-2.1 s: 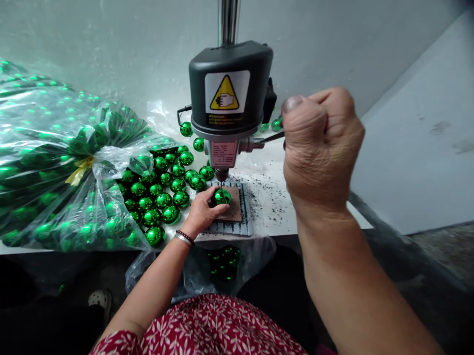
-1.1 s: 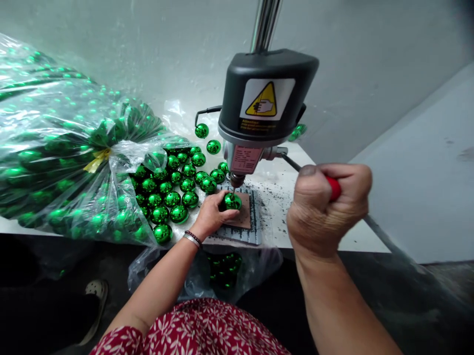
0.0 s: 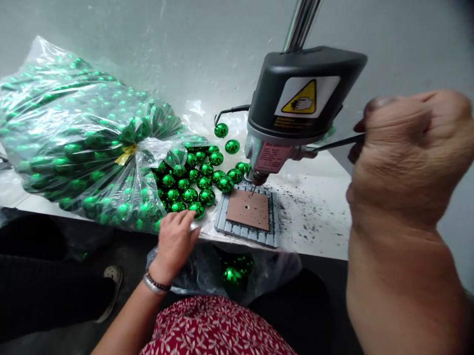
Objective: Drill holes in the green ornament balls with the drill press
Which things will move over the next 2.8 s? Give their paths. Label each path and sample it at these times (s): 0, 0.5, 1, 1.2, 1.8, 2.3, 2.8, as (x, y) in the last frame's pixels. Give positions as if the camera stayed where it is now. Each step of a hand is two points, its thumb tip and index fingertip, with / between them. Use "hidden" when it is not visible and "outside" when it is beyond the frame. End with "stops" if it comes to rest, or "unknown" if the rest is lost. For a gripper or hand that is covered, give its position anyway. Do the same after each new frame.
green ornament ball: (188, 222) (202, 212) (226, 203) (236, 198) (248, 198) (254, 202) (252, 202)
drill press lever with red knob: (363, 137) (372, 137) (392, 135) (392, 137) (394, 131) (398, 135) (372, 167)
left hand: (200, 230)/(199, 214) (205, 221)/(198, 203) (231, 207)/(223, 194) (241, 203)/(234, 190) (253, 204)/(246, 190) (257, 211)/(246, 190) (256, 212)/(247, 191)
right hand: (395, 93)/(359, 121) (395, 97)/(364, 129) (390, 101)/(372, 132) (386, 103)/(370, 132) (374, 100)/(379, 131) (388, 102)/(369, 131) (359, 146)/(354, 162)

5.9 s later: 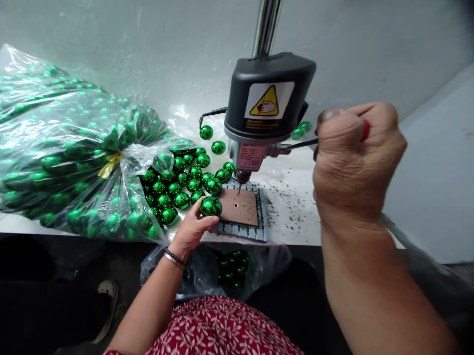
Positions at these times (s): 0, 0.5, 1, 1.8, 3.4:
green ornament ball: (211, 208) (227, 199) (232, 198) (239, 200) hidden
drill press lever with red knob: (337, 136) (342, 135) (346, 132) (337, 151) (331, 138)
left hand: (219, 217)/(211, 198) (228, 197)/(224, 196) (237, 198)/(232, 191) (246, 206)/(241, 195) (222, 219)/(212, 198)
right hand: (331, 111)/(325, 133) (332, 106)/(327, 131) (334, 106)/(328, 129) (331, 128)/(320, 146) (323, 126)/(319, 140)

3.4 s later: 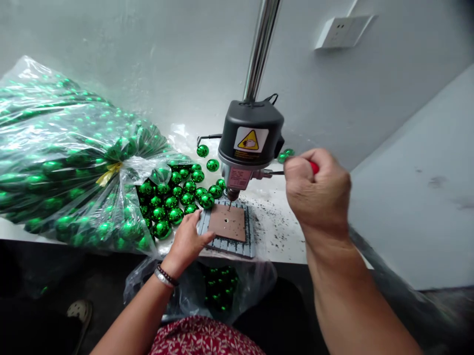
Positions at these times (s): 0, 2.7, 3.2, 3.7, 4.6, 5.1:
green ornament ball: hidden hidden hidden hidden (208, 201) (217, 236)
drill press lever with red knob: (300, 171) hidden hidden (301, 138) stops

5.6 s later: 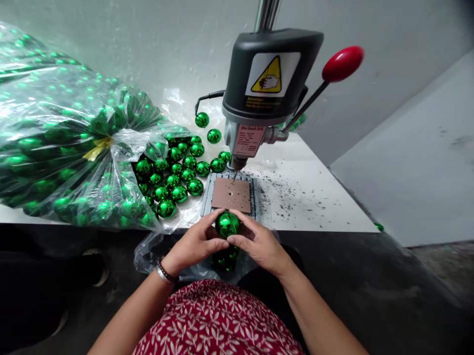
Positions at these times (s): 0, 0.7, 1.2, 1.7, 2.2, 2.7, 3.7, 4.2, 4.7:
green ornament ball: (227, 225) (220, 186) (227, 184) (230, 188) stops
drill press lever with red knob: (333, 76) (333, 76) (333, 76) (333, 76) (333, 76) (330, 71) (325, 141) (329, 130) (324, 145)
left hand: (230, 244)/(227, 211) (227, 185)/(221, 186) (236, 188)/(230, 182) (236, 196)/(230, 181) stops
right hand: (228, 236)/(228, 211) (257, 214)/(249, 211) (267, 214)/(257, 213) (269, 215)/(259, 214) (293, 183)/(282, 184) outside/(317, 71) (323, 126)/(312, 139) (324, 112)/(316, 127) (316, 134)/(313, 141)

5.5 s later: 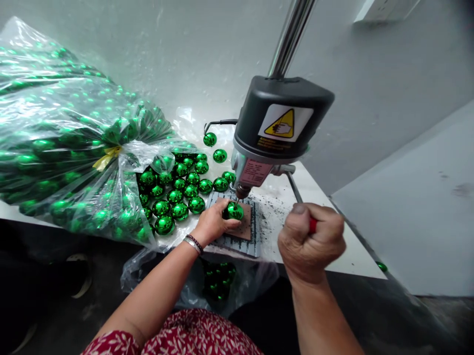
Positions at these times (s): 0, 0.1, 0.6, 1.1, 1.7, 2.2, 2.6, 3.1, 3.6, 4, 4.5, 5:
green ornament ball: (233, 212) (233, 213) (227, 235) hidden hidden hidden hidden hidden hidden hidden hidden hidden
green ornament ball: (196, 205) (196, 205) (196, 205) (197, 205) (209, 198) (215, 210) (216, 216) (211, 216) (222, 224) (220, 225) (202, 216) hidden
drill press lever with red knob: (305, 212) (317, 203) (344, 153) (345, 157) (345, 159) (345, 160) (345, 163) (342, 164) (343, 166) (342, 166) (333, 169) (337, 168)
left hand: (239, 223)/(234, 204) (239, 223)/(234, 205) (232, 251)/(231, 226) (199, 205)/(194, 198) (207, 194)/(208, 191) (216, 209)/(216, 197) (210, 222)/(216, 201) (204, 206)/(216, 203) (225, 237)/(220, 208) (226, 239)/(220, 210) (202, 211)/(200, 199) unknown
right hand: (301, 206)/(302, 207) (312, 192)/(311, 191) (344, 130)/(336, 142) (345, 133)/(333, 143) (350, 133)/(334, 145) (348, 136)/(334, 147) (343, 140)/(334, 149) (347, 144)/(335, 151) (337, 147)/(332, 153) (337, 150)/(332, 154) (333, 149)/(328, 154) (341, 149)/(341, 151)

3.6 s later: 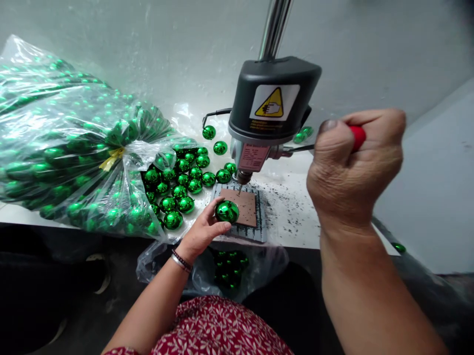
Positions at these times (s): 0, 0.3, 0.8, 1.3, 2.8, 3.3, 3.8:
green ornament ball: (227, 213) (224, 214) (207, 207) hidden hidden hidden hidden
green ornament ball: (173, 220) (173, 220) (173, 220) (173, 220) (177, 219) (186, 211) (209, 206)
left hand: (230, 224)/(224, 198) (231, 226)/(224, 200) (205, 201)/(204, 191) unknown

